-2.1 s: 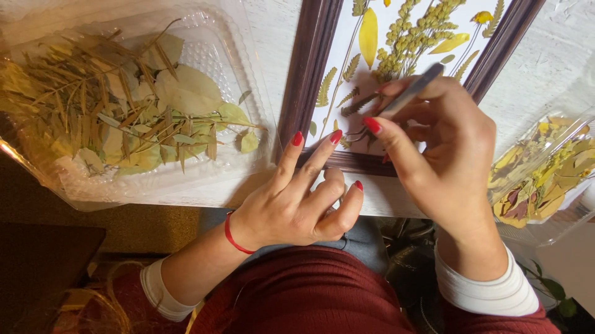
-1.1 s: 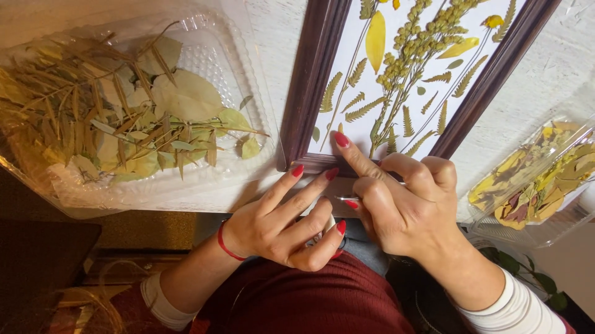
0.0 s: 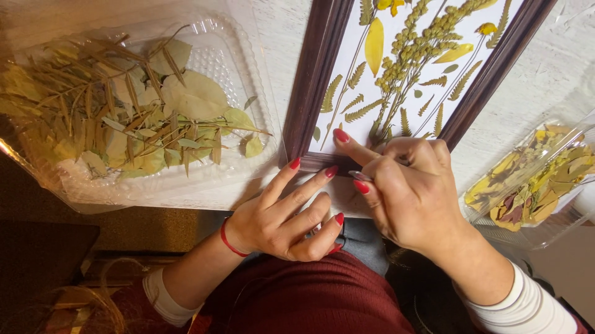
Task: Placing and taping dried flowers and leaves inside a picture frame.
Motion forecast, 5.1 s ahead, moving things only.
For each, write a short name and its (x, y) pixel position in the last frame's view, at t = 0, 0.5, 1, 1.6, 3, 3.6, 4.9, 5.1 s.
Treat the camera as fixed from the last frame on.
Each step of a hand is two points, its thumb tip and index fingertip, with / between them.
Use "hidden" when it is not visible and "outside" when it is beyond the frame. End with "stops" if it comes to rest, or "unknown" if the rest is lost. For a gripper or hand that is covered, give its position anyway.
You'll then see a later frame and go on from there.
metal tweezers: (370, 178) (421, 177) (369, 193) (372, 194) (381, 172) (383, 165) (376, 162) (393, 177)
small white glue bottle: (314, 230) (316, 228) (317, 229) hidden hidden hidden (337, 238) (353, 212)
left hand: (337, 233)/(332, 222) (337, 227)/(331, 221) (335, 231)/(331, 221) (337, 234)/(331, 222) (337, 232)/(333, 222) (338, 232)/(334, 223) (346, 252)/(339, 224) (367, 237)/(356, 202)
right hand: (358, 181)/(357, 159) (402, 171)/(403, 174) (359, 185)/(372, 182) (360, 187)/(372, 184) (369, 168)/(382, 167) (369, 163)/(380, 154) (369, 166)/(369, 131) (378, 171)/(389, 165)

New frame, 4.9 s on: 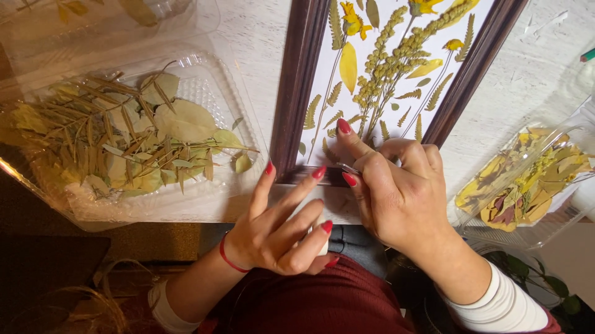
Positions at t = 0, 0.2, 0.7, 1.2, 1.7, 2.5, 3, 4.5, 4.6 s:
metal tweezers: (356, 172) (373, 185) (505, 150) (449, 105) (448, 118) (420, 169) (395, 178) (440, 176) (461, 151)
small white glue bottle: (321, 245) (333, 220) (351, 185) (354, 183) (353, 182) (346, 180) (343, 189) (351, 187) (357, 189)
left hand: (331, 258)/(321, 231) (349, 243)/(334, 211) (366, 206)/(361, 183) (371, 202)/(362, 179) (369, 198)/(363, 172) (363, 197)/(358, 170) (360, 205)/(352, 179) (372, 206)/(348, 165) (372, 207)/(354, 169)
right hand: (350, 175)/(347, 143) (359, 180)/(369, 174) (502, 152)/(485, 155) (425, 102)/(448, 107) (428, 111)/(460, 114) (420, 155)/(410, 153) (376, 174)/(381, 178) (413, 171)/(411, 182) (453, 142)/(441, 152)

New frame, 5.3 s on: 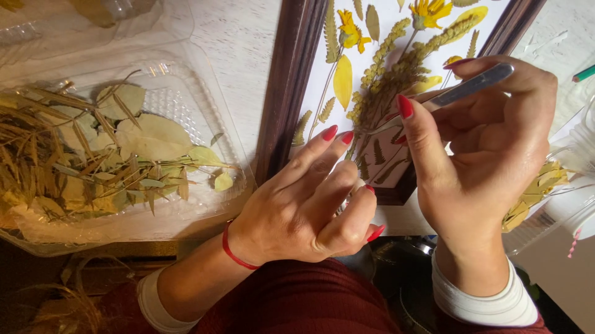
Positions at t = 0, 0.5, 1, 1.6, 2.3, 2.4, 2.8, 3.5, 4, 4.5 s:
metal tweezers: (439, 100) (430, 94) (430, 92) (454, 98) (381, 216) (371, 208) (358, 189) (356, 194) (345, 185) (364, 219)
small white glue bottle: (353, 193) (353, 193) (351, 194) (350, 203) (324, 271) (316, 280) (311, 277) (304, 273) (301, 271) (299, 267)
left hand: (375, 216)/(357, 193) (377, 216)/(364, 194) (369, 212)/(356, 194) (370, 218)/(363, 200) (347, 306)/(332, 278) (337, 315)/(325, 282) (333, 309)/(316, 287) (324, 296)/(309, 280) (323, 294)/(307, 280) (321, 292)/(305, 273)
right hand: (412, 118)/(473, 90) (403, 102)/(462, 76) (406, 101)/(461, 75) (431, 111)/(483, 89) (367, 208)/(379, 207) (355, 203)/(371, 209) (352, 191)/(361, 182) (349, 194)/(357, 188) (339, 188)/(343, 146) (354, 213)/(366, 214)

